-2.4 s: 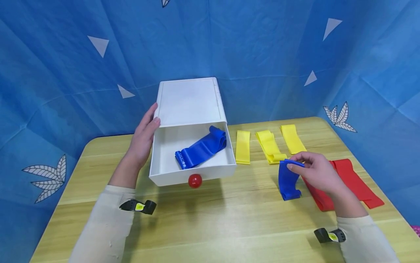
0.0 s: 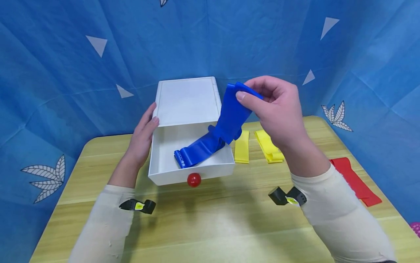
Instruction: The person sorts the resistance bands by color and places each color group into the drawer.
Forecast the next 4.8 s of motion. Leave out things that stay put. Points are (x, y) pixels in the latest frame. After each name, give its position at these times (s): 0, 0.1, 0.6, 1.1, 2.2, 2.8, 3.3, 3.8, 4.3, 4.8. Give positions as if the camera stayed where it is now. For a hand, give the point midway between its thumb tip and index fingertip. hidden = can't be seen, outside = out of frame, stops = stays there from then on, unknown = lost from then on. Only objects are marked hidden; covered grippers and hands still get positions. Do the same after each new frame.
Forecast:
blue resistance band: (233, 114) (224, 117) (186, 126) (172, 144) (194, 147) (203, 147) stops
right hand: (241, 92) (232, 93) (187, 105) (174, 122) (207, 128) (216, 129) (224, 133) (226, 147) (214, 171) (199, 182)

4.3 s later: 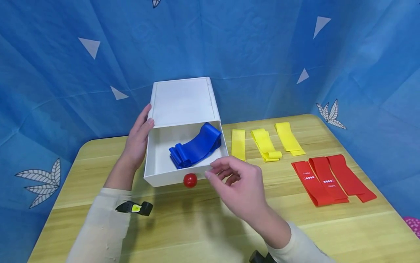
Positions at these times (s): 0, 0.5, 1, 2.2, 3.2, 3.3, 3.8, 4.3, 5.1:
white drawer with red knob: (188, 174) (188, 174) (189, 174) (188, 165) (187, 151) (186, 150) (186, 143) (186, 138) (185, 133)
right hand: (209, 171) (194, 182) (193, 183) (192, 172) (191, 159) (191, 157) (190, 150) (190, 143) (189, 138)

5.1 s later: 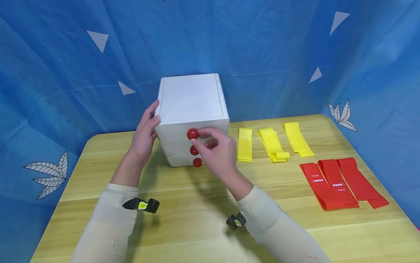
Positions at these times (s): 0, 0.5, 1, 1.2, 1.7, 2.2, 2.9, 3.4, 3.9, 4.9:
white drawer with red knob: (192, 148) (192, 148) (192, 148) (192, 148) (197, 148) (196, 148) (196, 149) (196, 151) (195, 153) (196, 164)
right hand: (196, 137) (197, 138) (199, 149) (198, 151) (196, 152) (196, 151) (196, 151) (195, 154) (196, 158) (196, 171)

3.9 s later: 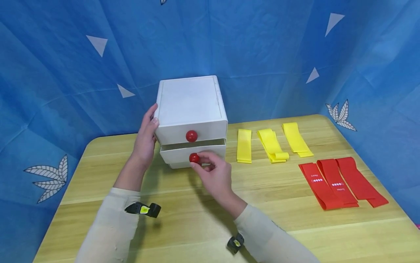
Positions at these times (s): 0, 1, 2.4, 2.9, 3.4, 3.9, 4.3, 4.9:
white drawer with red knob: (194, 154) (194, 165) (195, 182) stops
right hand: (195, 159) (195, 172) (198, 190) (198, 192) (216, 194) (241, 189) (265, 180) (296, 166)

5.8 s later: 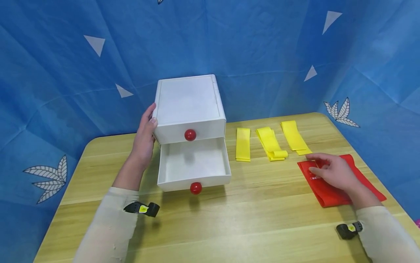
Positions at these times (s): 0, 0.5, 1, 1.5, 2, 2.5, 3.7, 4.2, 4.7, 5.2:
red resistance band: (319, 186) (319, 186) (319, 185) (319, 185) (317, 184) (311, 180) (267, 147) (239, 138) (210, 147) (183, 159)
right hand: (307, 162) (306, 163) (306, 164) (306, 164) (309, 163) (309, 160) (276, 131) (245, 121) (209, 131) (181, 144)

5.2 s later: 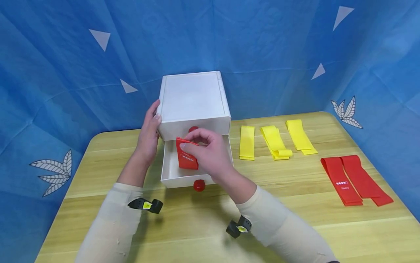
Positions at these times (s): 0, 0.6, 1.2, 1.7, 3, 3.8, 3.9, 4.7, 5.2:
red resistance band: (187, 156) (180, 164) (195, 165) (200, 163) (205, 161) stops
right hand: (185, 141) (180, 148) (203, 149) (213, 146) (239, 143) (281, 147) (289, 149) (319, 153) (328, 161)

